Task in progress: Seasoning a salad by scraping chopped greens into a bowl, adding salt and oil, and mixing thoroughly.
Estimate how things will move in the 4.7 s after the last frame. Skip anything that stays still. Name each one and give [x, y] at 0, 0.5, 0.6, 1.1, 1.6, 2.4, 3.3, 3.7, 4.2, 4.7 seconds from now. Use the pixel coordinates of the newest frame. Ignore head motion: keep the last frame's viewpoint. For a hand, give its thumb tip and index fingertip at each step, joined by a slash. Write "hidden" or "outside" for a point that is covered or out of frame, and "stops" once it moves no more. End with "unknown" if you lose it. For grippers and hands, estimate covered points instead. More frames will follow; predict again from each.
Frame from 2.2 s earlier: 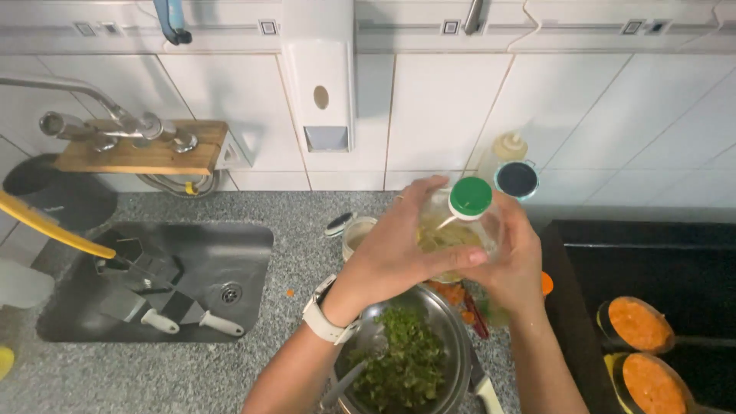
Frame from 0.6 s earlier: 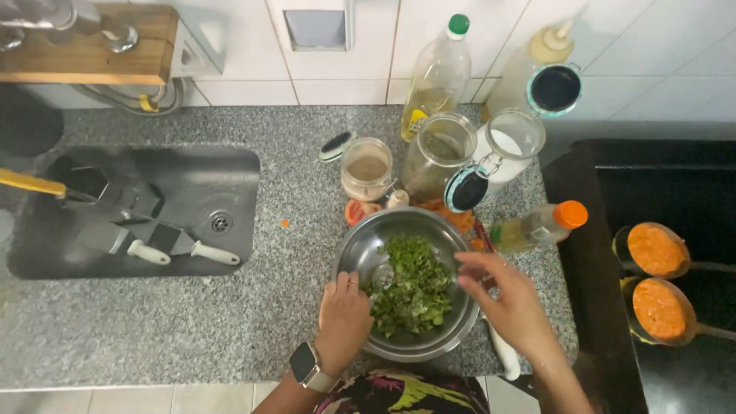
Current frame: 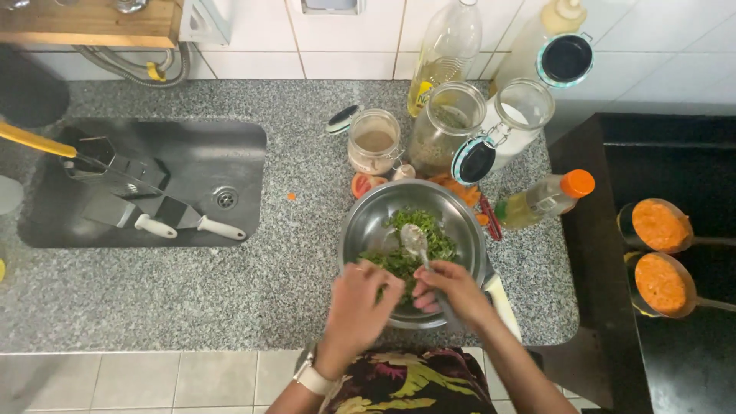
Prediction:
metal spoon: [424, 262] [402, 252] [412, 263] [424, 279] [442, 269] [416, 275] [439, 260] [415, 268] [454, 252] [430, 271]
chopped green salad: [412, 253] [403, 268] [409, 265] [403, 272] [401, 271] [399, 269] [400, 266] [396, 273] [403, 262] [401, 265]
left hand: [401, 278]/[397, 289] [349, 233]/[345, 230] [353, 232]/[346, 225] [345, 224]/[341, 213] [338, 230]/[335, 221] stops
right hand: [423, 276]/[415, 278] [407, 264]/[413, 271] [432, 274]/[427, 278] [432, 287]/[433, 291] [451, 276]/[455, 276] [425, 286]/[427, 287] [450, 265]/[448, 267] [434, 278]/[427, 280] [476, 267]/[466, 262] [453, 288]/[442, 281]

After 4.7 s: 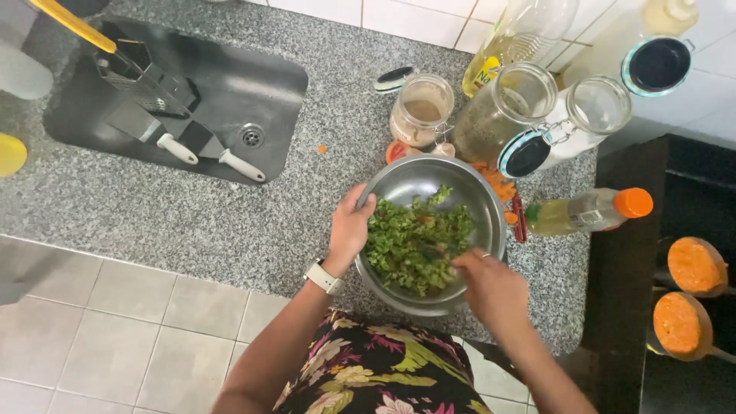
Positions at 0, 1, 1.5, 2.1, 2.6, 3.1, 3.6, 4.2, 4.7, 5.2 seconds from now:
steel mixing bowl: [430, 235] [429, 229] [427, 228] [423, 223] [431, 216] [426, 214] [426, 214] [425, 214] [429, 223] [437, 228]
metal spoon: [446, 255] [446, 234] [439, 241] [466, 211] [447, 246] [455, 259] [448, 246] [427, 267] [486, 218] [428, 245]
left hand: [373, 191]/[368, 182] [377, 178]/[374, 171] [369, 180]/[371, 170] [371, 180]/[368, 169] [368, 174]/[373, 162] [361, 178]/[363, 167] [362, 180]/[367, 168] [362, 176]/[363, 166] [368, 181]/[370, 170] [387, 175]/[391, 166]
right hand: [467, 277]/[458, 267] [486, 233]/[453, 231] [466, 248]/[445, 250] [488, 222]/[471, 215] [471, 262]/[453, 251] [461, 264]/[456, 260] [481, 264]/[451, 248] [451, 282]/[434, 273] [502, 228]/[494, 223] [448, 254]/[437, 254]

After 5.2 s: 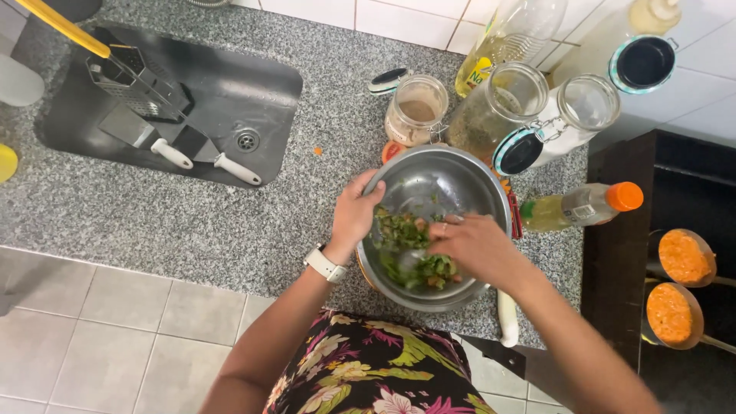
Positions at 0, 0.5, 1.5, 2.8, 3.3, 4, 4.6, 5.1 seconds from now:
steel mixing bowl: [434, 228] [434, 229] [426, 220] [438, 227] [439, 231] [443, 234] [439, 216] [450, 226]
metal spoon: [424, 245] [443, 213] [482, 250] [434, 258] [453, 228] [454, 203] [462, 251] [443, 221]
chopped green salad: [414, 251] [435, 250] [420, 223] [414, 239] [416, 240] [424, 243] [430, 230] [425, 242]
left hand: [383, 177]/[386, 168] [383, 175]/[388, 167] [364, 173]/[364, 163] [378, 175]/[377, 168] [379, 180]/[381, 169] [389, 179]/[392, 169] [385, 165]/[381, 155] [387, 172]/[390, 162]
right hand: [444, 254]/[433, 254] [457, 218]/[454, 213] [510, 264]/[495, 265] [449, 265]/[445, 266] [460, 230]/[455, 229] [458, 202]/[459, 198] [492, 256]/[476, 259] [459, 235]/[449, 231]

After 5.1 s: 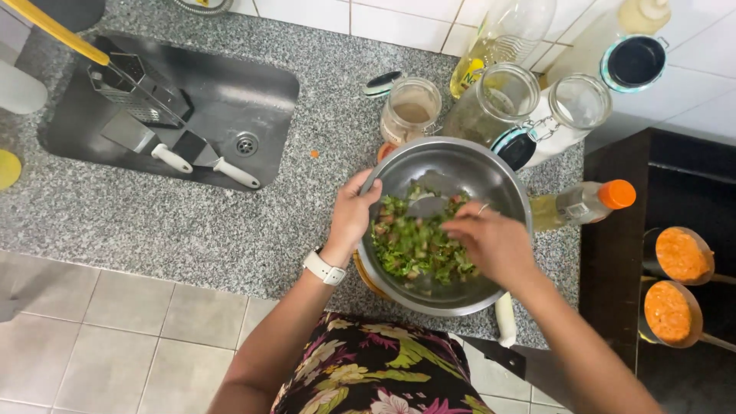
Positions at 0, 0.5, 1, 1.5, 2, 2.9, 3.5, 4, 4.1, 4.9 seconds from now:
steel mixing bowl: [444, 225] [439, 227] [447, 230] [443, 225] [445, 219] [442, 221] [437, 215] [434, 224] [435, 229] [429, 241]
metal spoon: [437, 221] [481, 209] [448, 236] [486, 203] [462, 245] [478, 230] [457, 252] [487, 232] [473, 232] [452, 217]
chopped green salad: [420, 241] [423, 239] [434, 252] [432, 242] [427, 243] [426, 247] [417, 238] [421, 242] [422, 246] [412, 258]
left hand: [380, 172]/[383, 162] [383, 177]/[386, 165] [393, 173]/[398, 160] [393, 168]/[395, 155] [391, 166]/[392, 155] [388, 172]/[391, 159] [376, 172]/[379, 159] [373, 175]/[375, 165] [381, 184]/[381, 173] [380, 187]/[381, 179]
right hand: [454, 235]/[443, 230] [503, 225]/[493, 219] [469, 235]/[456, 238] [509, 214]/[505, 206] [481, 255]/[473, 249] [503, 239]/[490, 236] [462, 257]/[463, 251] [507, 246]/[501, 242] [483, 241]/[482, 239] [490, 269]/[469, 240]

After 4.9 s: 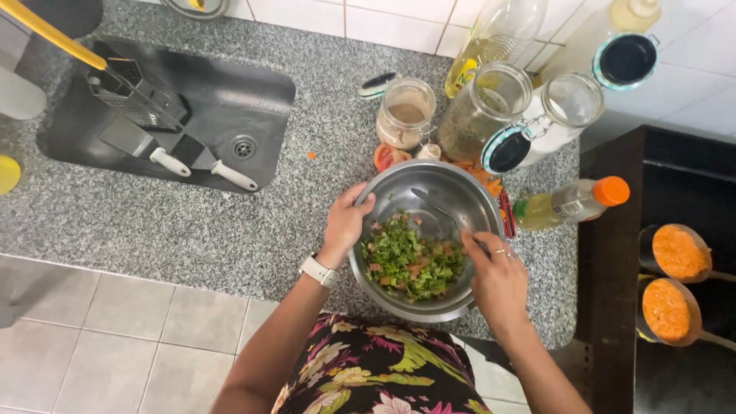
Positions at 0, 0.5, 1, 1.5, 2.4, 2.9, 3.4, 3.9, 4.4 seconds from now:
metal spoon: [451, 217] [450, 235] [420, 208] [430, 231] stops
white-handled metal spatula: [214, 167] [214, 167] [214, 167] [214, 167] [214, 167] [214, 167] [209, 149] [177, 125] [180, 123]
left hand: [376, 187]/[378, 179] [373, 194]/[368, 185] [320, 194]/[332, 191] [172, 129]/[186, 118] [182, 98]/[208, 101] [176, 101]/[188, 108] [197, 135]/[192, 139] [208, 123]/[209, 127] [198, 110]/[206, 120]
right hand: [488, 268]/[466, 239] [462, 259]/[456, 244] [404, 234]/[390, 222] [189, 159]/[184, 150] [172, 113]/[176, 109] [185, 122]/[201, 129] [225, 168]/[234, 154] [186, 148]/[167, 139] [176, 137]/[196, 128]

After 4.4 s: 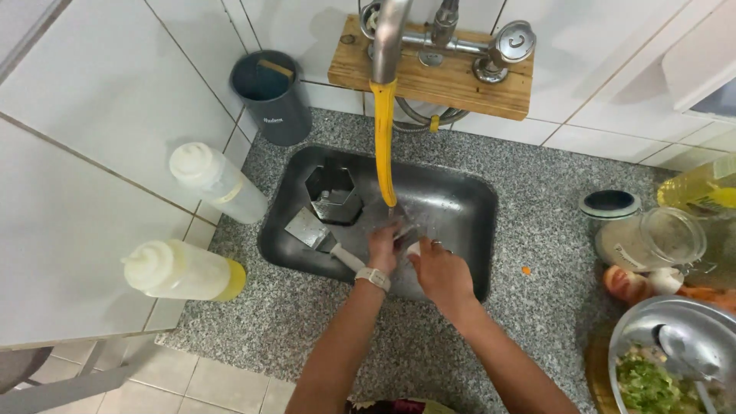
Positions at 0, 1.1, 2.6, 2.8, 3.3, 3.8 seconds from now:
white-handled metal spatula: [407, 239] [420, 256] [462, 295] [469, 302] [498, 271] [507, 265]
left hand: [401, 218]/[397, 223] [382, 207]/[375, 227] [386, 256]/[381, 244] [394, 268]/[391, 265] [483, 277]/[482, 251] [599, 302]/[578, 306]
right hand: [412, 258]/[426, 246] [437, 274]/[432, 257] [492, 303]/[474, 284] [500, 319]/[481, 296] [498, 301]/[516, 273] [534, 310]/[526, 312]

